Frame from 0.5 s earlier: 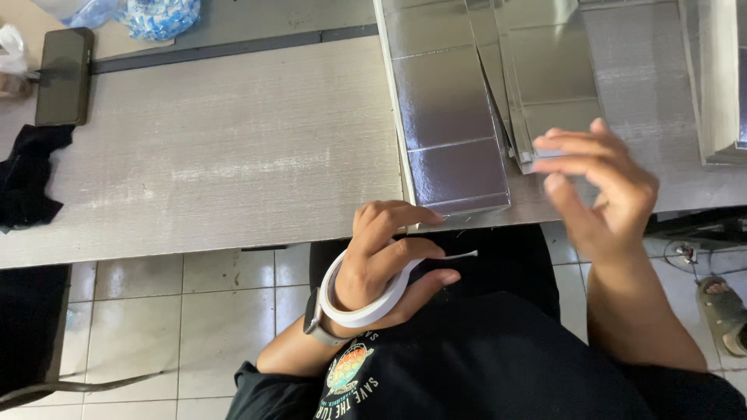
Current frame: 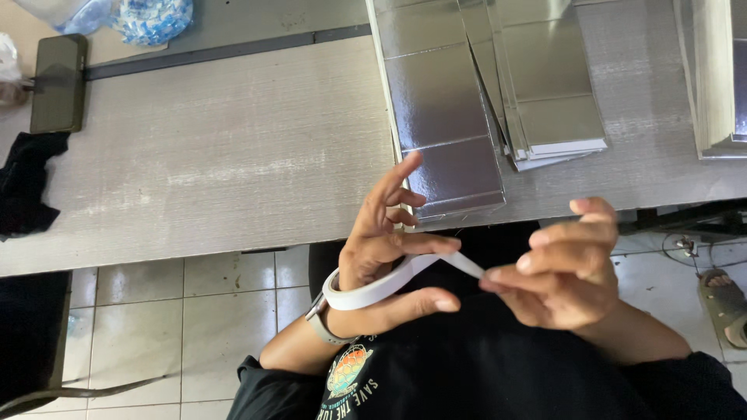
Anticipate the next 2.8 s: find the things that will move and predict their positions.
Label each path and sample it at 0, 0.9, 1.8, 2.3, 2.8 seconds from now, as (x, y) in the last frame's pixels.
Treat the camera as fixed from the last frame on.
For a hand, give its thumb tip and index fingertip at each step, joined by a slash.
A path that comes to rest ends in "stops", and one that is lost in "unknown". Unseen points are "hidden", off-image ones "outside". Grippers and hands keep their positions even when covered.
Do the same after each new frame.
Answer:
white tape roll: (371, 281) (351, 239) (355, 244) (345, 239) (300, 334)
left hand: (451, 300)/(443, 230) (422, 203)/(421, 209) (420, 205)/(417, 215) (410, 227)/(415, 207) (373, 260)/(370, 267)
right hand: (488, 284)/(498, 275) (486, 182)/(507, 203) (511, 179)/(549, 188) (422, 204)/(395, 154) (423, 202)/(388, 160)

